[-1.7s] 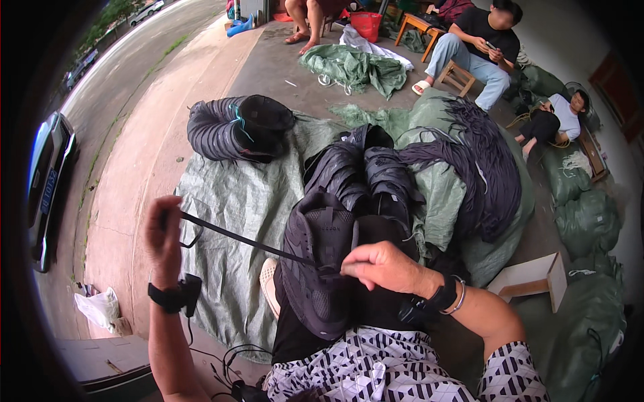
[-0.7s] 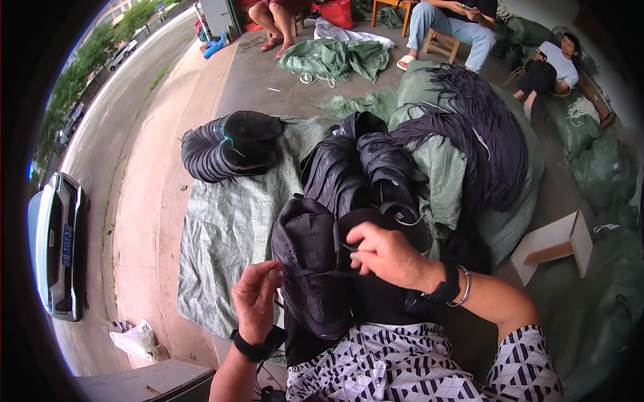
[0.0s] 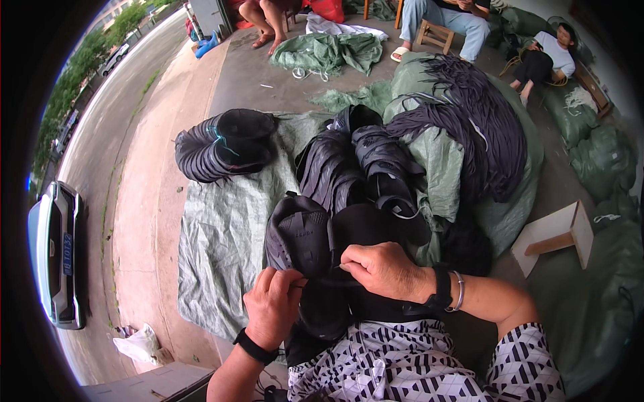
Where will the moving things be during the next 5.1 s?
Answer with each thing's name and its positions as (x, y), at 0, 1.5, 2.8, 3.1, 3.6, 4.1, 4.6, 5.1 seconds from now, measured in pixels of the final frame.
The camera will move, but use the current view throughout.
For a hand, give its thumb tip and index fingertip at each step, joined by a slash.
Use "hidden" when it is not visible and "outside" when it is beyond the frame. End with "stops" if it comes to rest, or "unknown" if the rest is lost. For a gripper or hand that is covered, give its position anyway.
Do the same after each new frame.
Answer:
black shoe upper: (307, 265) (303, 267) (303, 253) (303, 257) (295, 282) (303, 277) (307, 267) (306, 269)
black shoelace: (320, 278) (306, 276) hidden hidden hidden (305, 258) (315, 269) (316, 278)
left hand: (298, 284)/(296, 279) (289, 276)/(282, 279) (289, 271)/(284, 271) (291, 237)/(293, 247) (278, 231)/(287, 237) (234, 234)/(255, 249) (168, 272)/(173, 262) (296, 291)/(291, 282)
right hand: (344, 267)/(352, 265) (341, 264)/(349, 264) (326, 267)/(328, 264) (308, 239)/(312, 240) (275, 266)/(273, 270) (355, 212)/(346, 226) (507, 163)/(507, 166) (358, 303)/(358, 300)

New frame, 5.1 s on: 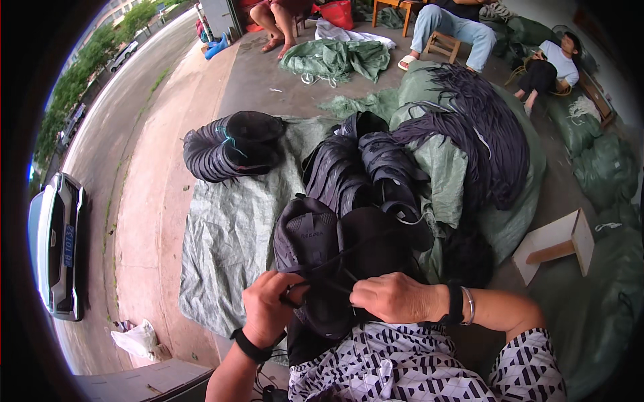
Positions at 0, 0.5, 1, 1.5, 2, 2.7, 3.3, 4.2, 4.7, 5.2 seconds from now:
black shoe upper: (313, 266) (316, 263) (315, 256) (313, 255) (311, 267) (310, 267) (309, 266) (307, 254) (304, 245) (307, 246)
black shoelace: (322, 275) (329, 263) (335, 251) (313, 273) (322, 275) (304, 267) (312, 270) (326, 268) stops
left hand: (302, 287)/(298, 279) (292, 270)/(286, 273) (295, 273)/(285, 269) (285, 272)/(280, 278) (252, 250)/(250, 247) (227, 257)/(227, 251) (269, 263)/(272, 258) (218, 257)/(224, 255) (235, 268)/(237, 257) (246, 266)/(257, 277)
right hand: (362, 301)/(363, 298) (346, 260)/(350, 252) (379, 212)/(382, 215) (338, 282)/(346, 292) (354, 283)/(350, 277) (339, 272)/(340, 267) (340, 260)/(333, 255) (382, 269)/(384, 274) (410, 221)/(402, 205) (373, 215)/(369, 211)

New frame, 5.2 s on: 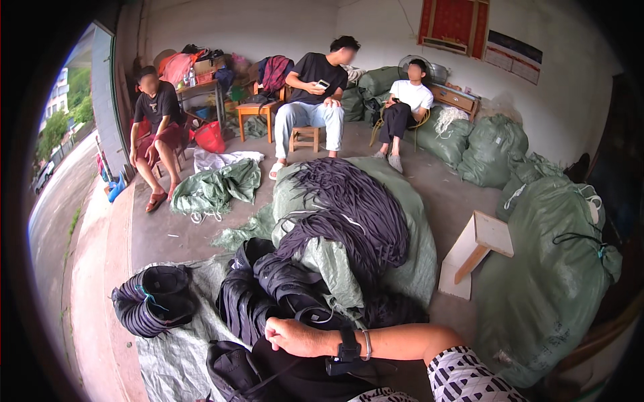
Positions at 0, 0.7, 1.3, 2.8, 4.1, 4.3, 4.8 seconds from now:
left hand: outside (217, 397)/(226, 400) (223, 391)/(232, 396) (231, 395)/(238, 401) (232, 394)/(228, 396) (235, 395)/(231, 395) (229, 395)/(225, 381)
right hand: (272, 337)/(268, 336) (255, 348)/(251, 345) (257, 361)/(258, 359) (272, 378)/(270, 374) (269, 380)/(265, 372) (267, 376)/(263, 374) (263, 378)/(264, 374)

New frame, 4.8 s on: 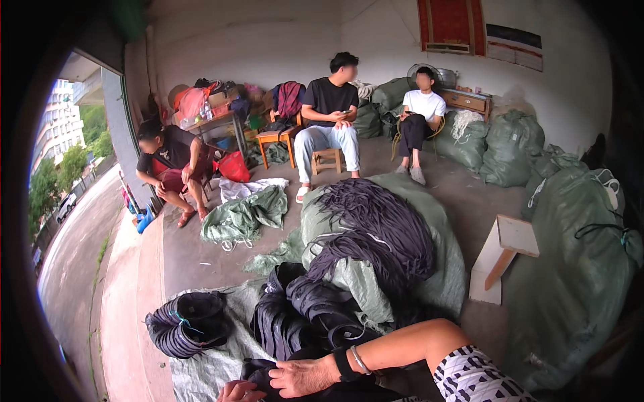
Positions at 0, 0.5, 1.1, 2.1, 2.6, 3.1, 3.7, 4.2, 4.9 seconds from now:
black shoe upper: (264, 386) (264, 383) (264, 385) (280, 400) (283, 400) (287, 399) (276, 385) (276, 383) (272, 389)
left hand: outside/(257, 394) outside (260, 390)/(261, 392) (263, 399)/(261, 397) (265, 397)/(265, 397) (271, 398)/(269, 389) (275, 393)/(273, 391) (276, 393)/(275, 387) outside
right hand: (294, 392)/(295, 387) (296, 390)/(292, 385) (288, 391)/(285, 386) (286, 366)/(285, 366) (285, 368)/(285, 369) (288, 371)/(284, 369) (279, 365)/(277, 364) (277, 365)/(278, 365) (278, 382)/(281, 379)

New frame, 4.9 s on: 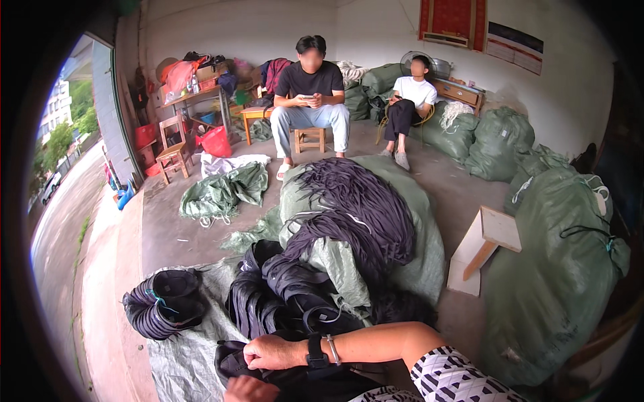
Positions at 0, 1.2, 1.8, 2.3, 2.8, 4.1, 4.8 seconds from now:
black shoe upper: (245, 374) (253, 386) stops
black shoelace: hidden hidden hidden hidden hidden (283, 375) (259, 369)
left hand: (275, 394)/(274, 389) (245, 389)/(239, 390) (242, 388)/(239, 388) (245, 389)/(239, 385) (243, 386)/(241, 384) (242, 389)/(236, 386) (246, 384)/(236, 384)
right hand: (252, 366)/(254, 363) (258, 373)/(257, 371) (257, 374)/(257, 375) (253, 375)/(248, 368) (256, 376)/(251, 371) outside outside

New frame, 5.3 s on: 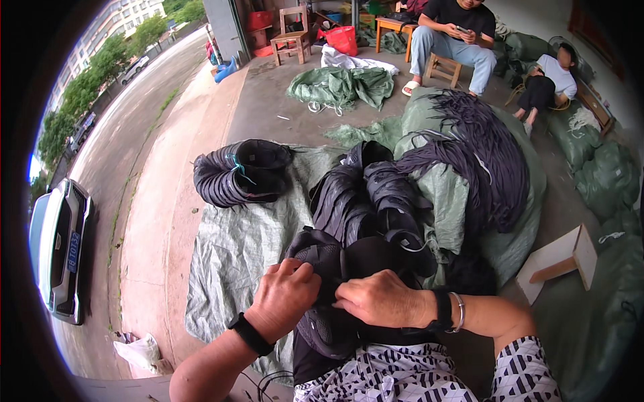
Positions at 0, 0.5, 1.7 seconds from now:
black shoelace: (328, 297) (323, 288) (312, 285)
left hand: (306, 292)/(309, 288) (302, 288)/(299, 284) (150, 270)/(158, 258)
right hand: (340, 306)/(352, 299) (335, 291)/(343, 285) (374, 249)/(384, 266)

